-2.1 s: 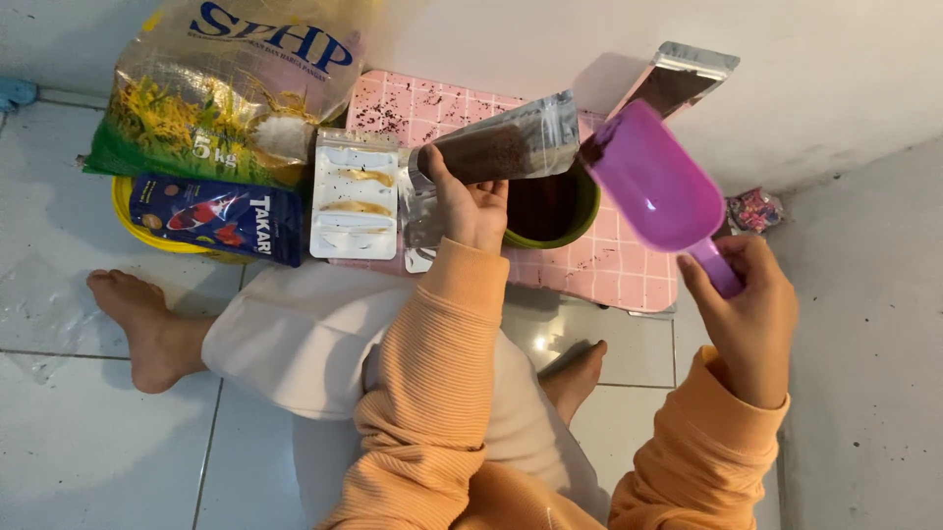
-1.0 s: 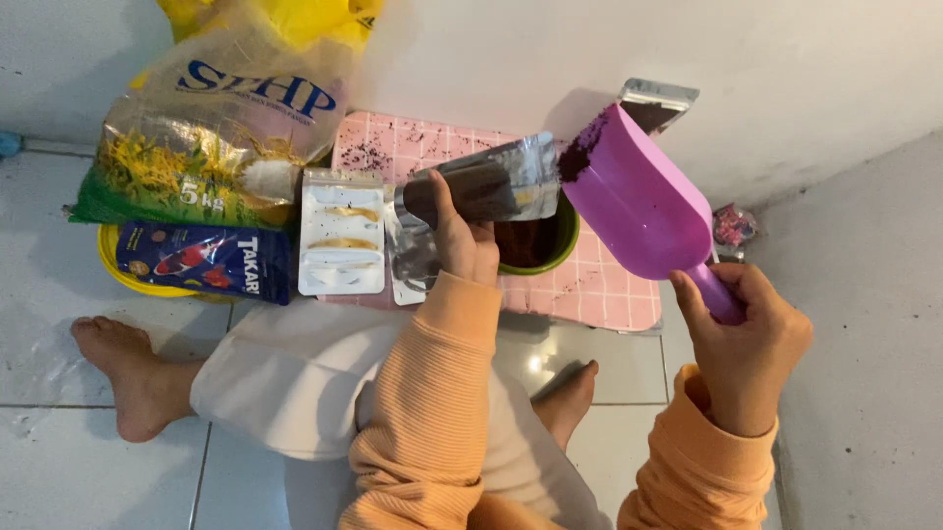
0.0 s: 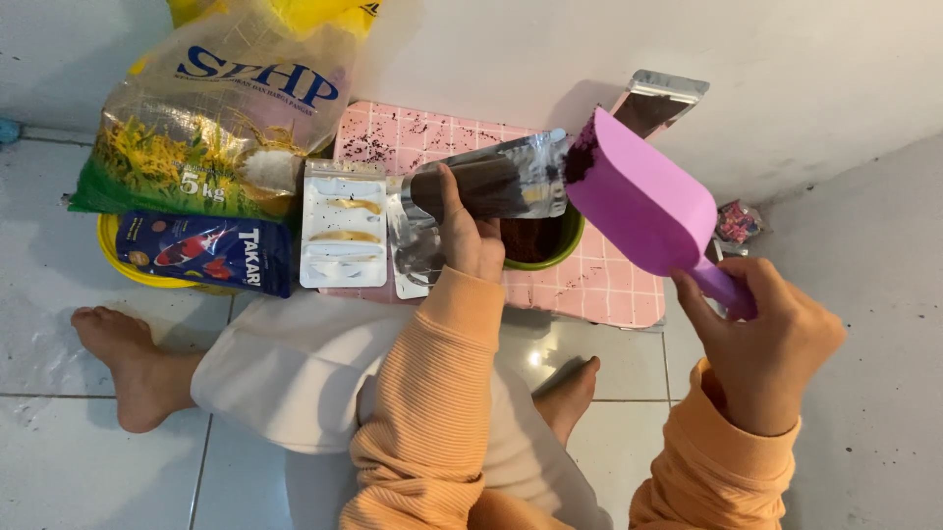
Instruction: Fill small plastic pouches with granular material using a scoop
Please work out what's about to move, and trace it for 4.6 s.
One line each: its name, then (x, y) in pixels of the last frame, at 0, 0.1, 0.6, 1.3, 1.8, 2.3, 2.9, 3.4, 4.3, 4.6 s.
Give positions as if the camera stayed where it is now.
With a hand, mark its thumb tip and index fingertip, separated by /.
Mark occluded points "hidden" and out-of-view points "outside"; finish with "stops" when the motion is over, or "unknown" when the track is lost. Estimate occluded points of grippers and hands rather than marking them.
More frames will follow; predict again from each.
purple plastic scoop: (650, 202) (648, 204) (648, 204) (650, 196) (557, 229) (606, 225) (660, 206) (650, 213) stops
right hand: (678, 265)/(721, 278) (674, 264)/(719, 276) (674, 255)/(723, 275) (677, 259)/(731, 259) (595, 254)/(617, 245) (638, 267)/(658, 279) (698, 268)/(722, 282) (686, 271)/(722, 280) (686, 268)/(722, 270) (687, 269)/(724, 269)

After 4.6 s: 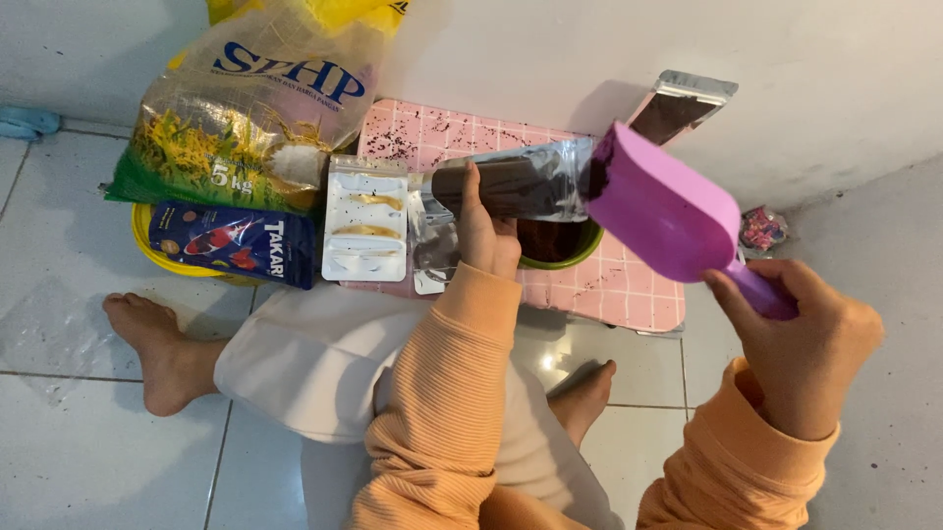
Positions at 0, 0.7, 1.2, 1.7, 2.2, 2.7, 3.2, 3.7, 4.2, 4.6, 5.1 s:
purple plastic scoop: (673, 211) (671, 211) (676, 204) (680, 194) (677, 192) (594, 208) (585, 208) (624, 209) (665, 209) (653, 218) (652, 225)
clear and silver pouch of brown granules: (514, 183) (515, 184) (512, 181) (508, 181) (470, 165) (480, 164) (485, 166) (493, 167) (491, 174) (499, 182) (500, 186)
left hand: (470, 165)/(474, 170) (471, 164)/(474, 172) (469, 166)/(471, 172) (463, 167)/(471, 173) (420, 159)/(431, 156) (431, 155)/(444, 157) (440, 155)/(452, 153) (459, 155)/(456, 161) (456, 161)/(454, 164) (468, 162)/(463, 166) (471, 163)/(470, 166)
right hand: (711, 271)/(750, 272) (705, 273)/(753, 274) (696, 272)/(753, 276) (704, 261)/(770, 273) (723, 223)/(758, 221) (632, 219)/(658, 245) (614, 216)/(646, 214) (657, 255)/(678, 268) (690, 278)/(708, 290) (682, 284)/(707, 292) (685, 288)/(711, 297)

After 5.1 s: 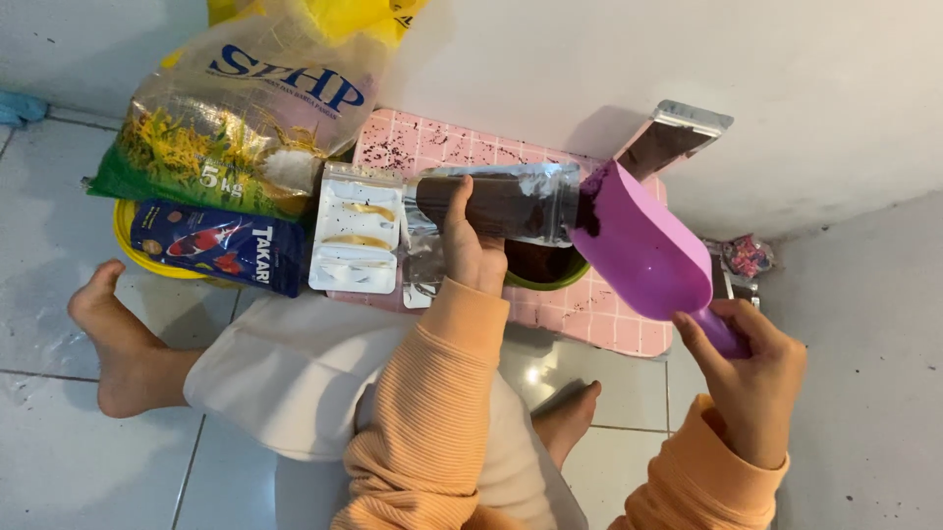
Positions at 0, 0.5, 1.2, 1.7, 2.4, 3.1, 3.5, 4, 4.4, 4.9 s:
purple plastic scoop: (648, 252) (654, 245) (655, 242) (666, 242) (662, 252) (698, 238) (613, 246) (613, 247) (669, 236) (651, 244)
right hand: (678, 318)/(704, 328) (684, 314)/(712, 317) (684, 314)/(714, 311) (691, 312)/(724, 314) (683, 310)/(723, 326) (718, 308)/(759, 299) (635, 270)/(673, 275) (640, 280)/(666, 284) (699, 296)/(723, 298) (686, 299)/(711, 301)

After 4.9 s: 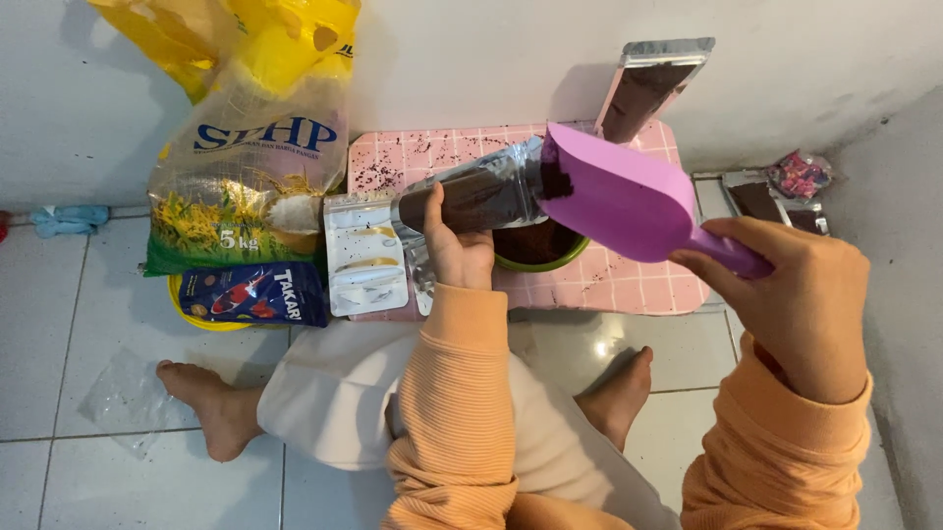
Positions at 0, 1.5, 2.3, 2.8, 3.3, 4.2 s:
purple plastic scoop: (629, 200) (616, 191) (642, 196) (571, 208) (638, 191) (626, 199)
right hand: (678, 249)/(706, 245) (657, 228)/(702, 242) (674, 232)/(725, 230) (596, 228)/(616, 220) (684, 235)/(710, 238) (674, 240)/(709, 238)

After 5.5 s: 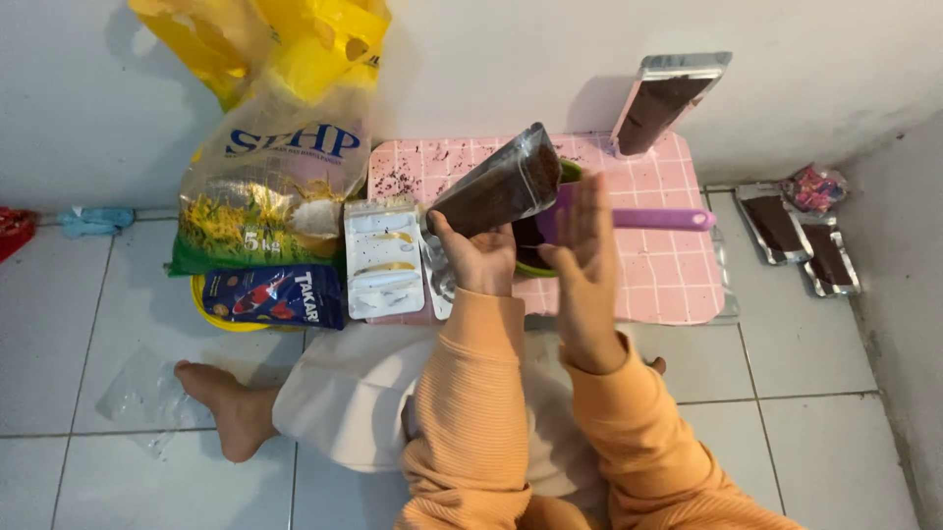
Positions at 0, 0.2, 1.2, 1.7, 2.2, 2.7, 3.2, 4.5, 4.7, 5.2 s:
clear and silver pouch of brown granules: (498, 185) (499, 186) (580, 175) (536, 158) (569, 167) (548, 175) (560, 189) (554, 169) (600, 187) (581, 139)
left hand: (432, 205)/(468, 204) (439, 205)/(478, 198) (574, 210)/(538, 166) (548, 192)/(510, 164) (570, 206)/(529, 170) (491, 198)/(517, 204) (500, 197)/(513, 183) (562, 230)/(519, 150) (595, 241)/(581, 159) (452, 192)/(502, 155)
right hand: (543, 255)/(603, 172) (511, 239)/(560, 151) (574, 180)/(606, 119) (614, 217)/(635, 146) (596, 211)/(578, 206) (566, 220)/(583, 174) (593, 210)/(582, 198) (555, 243)/(638, 107) (560, 245)/(580, 199) (553, 147)/(604, 134)

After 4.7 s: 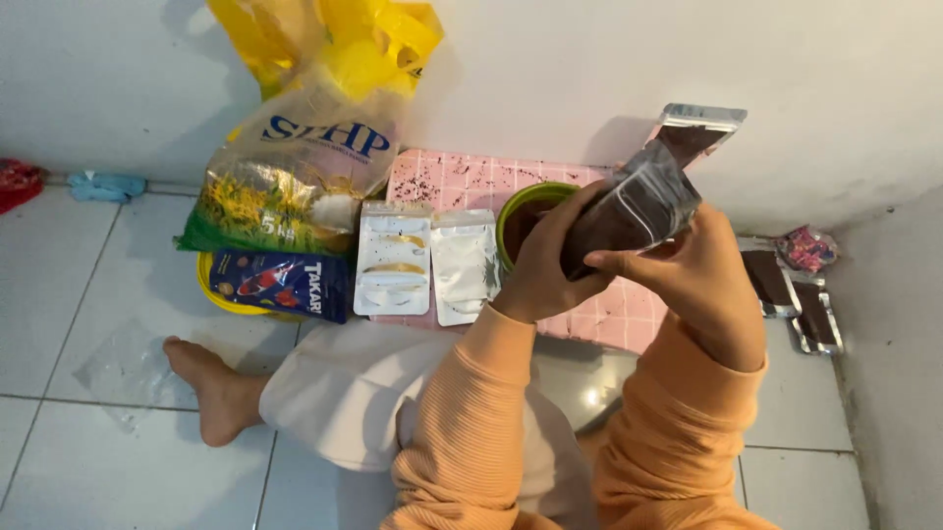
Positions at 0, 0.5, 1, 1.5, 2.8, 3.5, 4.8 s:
purple plastic scoop: (670, 242) (670, 242) (596, 233) (594, 233) (656, 234) (649, 237) (647, 235)
clear and silver pouch of brown granules: (631, 211) (619, 165) (494, 219) (493, 207) (487, 223) (496, 215) (500, 216)
left hand: (619, 261)/(615, 184) (485, 200)/(536, 172) (444, 204)/(469, 200) (440, 215)/(459, 231) (446, 214)/(462, 206) (466, 211)/(469, 205) (470, 212)/(470, 209)
right hand: (588, 259)/(611, 219) (591, 169)/(640, 163) (598, 252)/(619, 210) (626, 261)/(640, 242) (684, 278)/(721, 288) (679, 288)/(723, 297) (681, 283)/(718, 297)

